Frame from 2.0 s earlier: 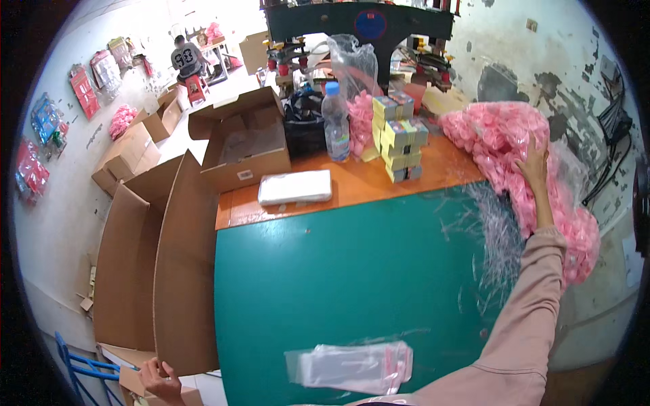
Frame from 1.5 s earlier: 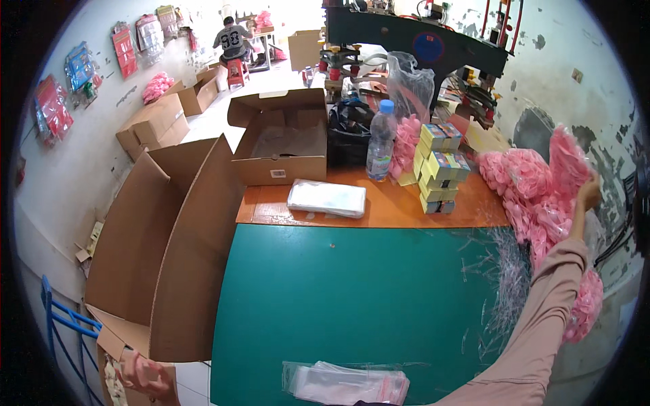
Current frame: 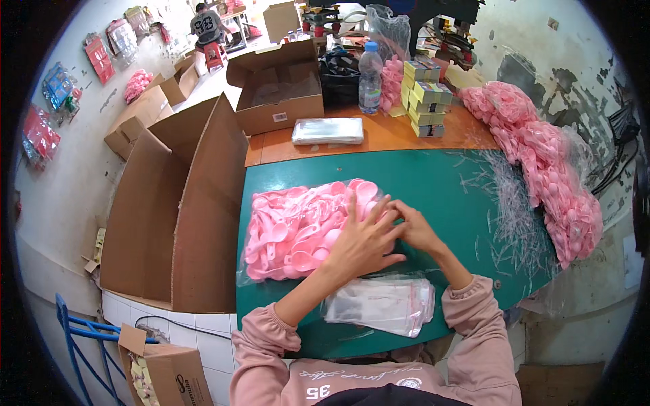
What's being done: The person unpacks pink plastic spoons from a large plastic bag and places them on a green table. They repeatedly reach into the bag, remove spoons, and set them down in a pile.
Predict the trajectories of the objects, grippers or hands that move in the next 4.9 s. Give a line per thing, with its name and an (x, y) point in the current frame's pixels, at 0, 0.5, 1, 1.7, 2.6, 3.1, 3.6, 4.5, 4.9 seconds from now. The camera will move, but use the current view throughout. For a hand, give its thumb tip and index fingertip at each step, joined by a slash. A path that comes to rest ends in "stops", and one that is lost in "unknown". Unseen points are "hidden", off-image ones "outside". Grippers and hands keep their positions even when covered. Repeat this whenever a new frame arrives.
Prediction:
large clear bag of pink spoons: (310, 229) (299, 211) (300, 207) (302, 203) (306, 210) (301, 208) (299, 207) (303, 205) (326, 207)
left hand: (402, 249)/(400, 224) (366, 233)/(360, 218) (361, 226)/(359, 217) (348, 245)/(348, 237) (341, 255)/(344, 248) (351, 253)/(350, 243) (349, 258)/(349, 249) (322, 253)/(319, 257) (249, 168)/(237, 169)
right hand: (386, 227)/(384, 210) (371, 216)/(370, 214) (374, 224)/(370, 211) (358, 242)/(359, 230) (362, 236)/(365, 229) (356, 246)/(358, 242) (356, 243)/(359, 242) (376, 216)/(379, 210) (417, 172)/(414, 174)

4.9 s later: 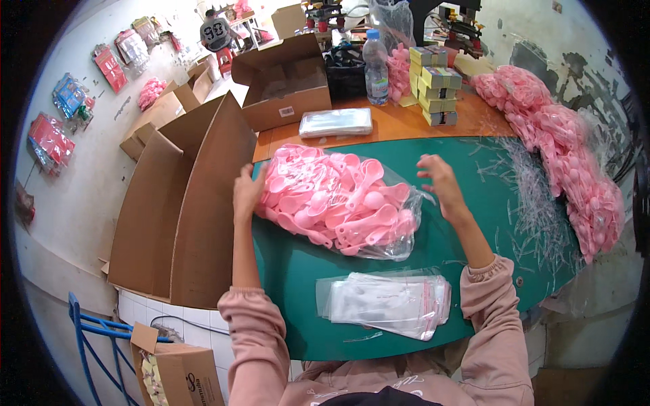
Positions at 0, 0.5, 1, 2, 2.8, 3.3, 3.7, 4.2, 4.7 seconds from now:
large clear bag of pink spoons: (335, 201) (328, 188) (324, 197) (334, 200) (323, 204) stops
heap of clear plastic strips: (531, 201) (531, 201) (531, 201) (540, 202) (534, 199) (541, 190) (542, 189) (534, 188) (535, 197)
left hand: (255, 162)/(244, 165) (246, 120)/(249, 123) (323, 153)/(318, 149) (266, 177)/(257, 161) (242, 234)/(232, 220) (252, 236)/(240, 218) (257, 241)/(244, 224) (259, 241)/(246, 223) (258, 242)/(249, 224)
right hand: (428, 159)/(426, 162) (411, 175)/(400, 181) (413, 183)/(410, 179) (555, 209)/(549, 200) (480, 239)/(471, 224) (505, 174)/(502, 159) (499, 152)/(494, 141) (437, 152)/(429, 141) (577, 156)/(570, 152)

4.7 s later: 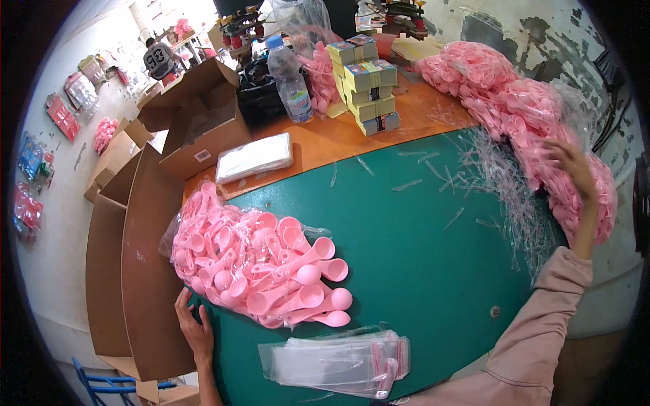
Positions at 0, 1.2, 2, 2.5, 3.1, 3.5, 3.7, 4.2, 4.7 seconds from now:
large clear bag of pink spoons: (252, 262) (252, 262) (252, 262) (252, 262) (246, 249) (249, 245) (253, 240) (248, 252) (248, 253)
handful of pink spoons: hidden hidden hidden hidden (301, 290) (308, 271) (319, 269) (350, 237) (349, 232)
left hand: (199, 306)/(186, 291) (197, 308)/(185, 294) (185, 320)/(170, 307) (229, 353)/(222, 342) (209, 249)/(194, 239) (212, 247)/(197, 233) (207, 244)/(193, 229) (175, 240)/(179, 232) (174, 240)/(178, 232)
right hand: (556, 147)/(545, 141) (592, 115)/(586, 105) (582, 195)/(576, 177) (508, 329)/(502, 326) (383, 364)/(380, 354) (312, 297)/(294, 273) (314, 299)/(306, 275) (361, 254)/(356, 235) (367, 242)/(360, 240)

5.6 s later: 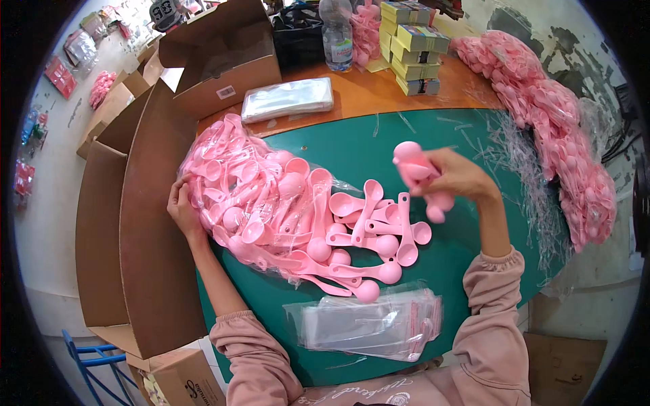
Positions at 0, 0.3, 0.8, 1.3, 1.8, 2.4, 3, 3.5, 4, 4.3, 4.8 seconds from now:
handful of pink spoons: (422, 178) (448, 157) (445, 148) (445, 148) (445, 148) (445, 148) (445, 148) (445, 148) (445, 148) (445, 148) hidden
handful of pink spoons: (387, 220) (387, 220) (387, 220) (398, 209) (372, 208) (410, 173) (452, 136) (452, 136) (452, 136) (452, 136) hidden
handful of pink spoons: hidden hidden hidden hidden hidden (377, 229) (377, 229) (370, 224) (375, 217) (363, 257) (436, 131)
right hand: (411, 201)/(404, 183) (440, 158)/(445, 141) (439, 179)/(447, 167) (421, 226)/(427, 212) (383, 213)/(369, 191) (416, 171)/(404, 172) (479, 121)/(476, 125) (382, 247)/(367, 202) (388, 236)/(388, 220) (371, 269)/(378, 252) (436, 146)/(440, 130)

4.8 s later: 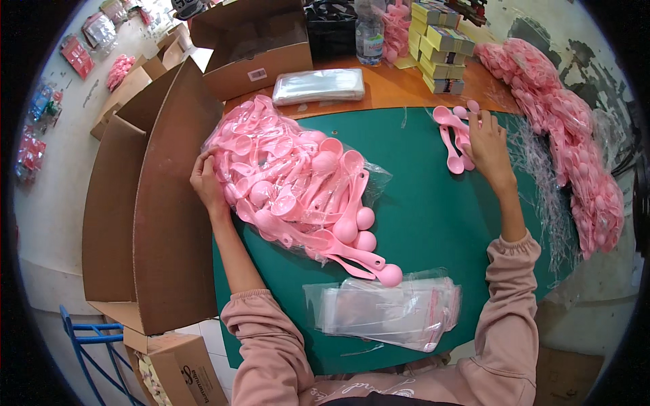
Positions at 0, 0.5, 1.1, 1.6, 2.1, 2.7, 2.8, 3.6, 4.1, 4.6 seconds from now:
handful of pink spoons: (357, 254) (358, 236) (410, 214) (404, 212) (399, 205) (422, 192) (418, 193) (453, 123) stops
right hand: (459, 141)/(463, 125) (370, 259)/(360, 234) (422, 225)/(406, 206) (417, 222)/(396, 190) (417, 214)/(413, 201) (415, 202)/(410, 209) (408, 207)/(407, 211) (414, 189)/(411, 157) (371, 207)/(349, 181) (367, 187)/(349, 172)

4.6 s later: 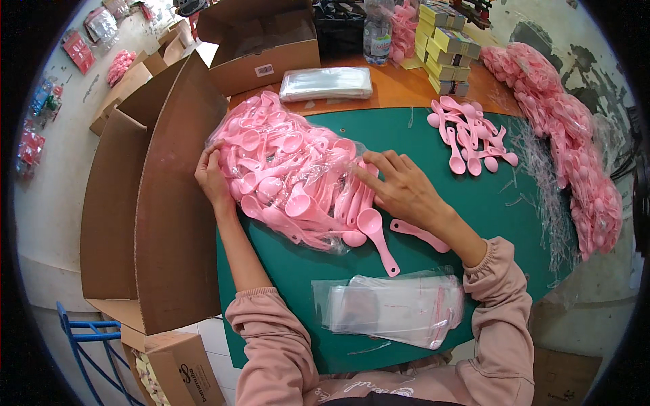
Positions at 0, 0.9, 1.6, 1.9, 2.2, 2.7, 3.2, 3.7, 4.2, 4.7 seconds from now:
handful of pink spoons: (362, 191) (374, 194) (408, 156) (409, 179) (389, 215) (472, 123) (465, 131) (465, 131) hidden hidden
handful of pink spoons: hidden hidden hidden hidden hidden (359, 198) (358, 206) (421, 172) (463, 121) (456, 124)
right hand: (376, 186)/(359, 171) (381, 193)/(376, 187) (401, 181)/(397, 176) (406, 208)/(413, 202) (394, 237)/(409, 218) (477, 134)/(473, 112) (376, 213)/(347, 194) (401, 170)/(390, 174) (455, 136)/(459, 119) (346, 193)/(334, 176)

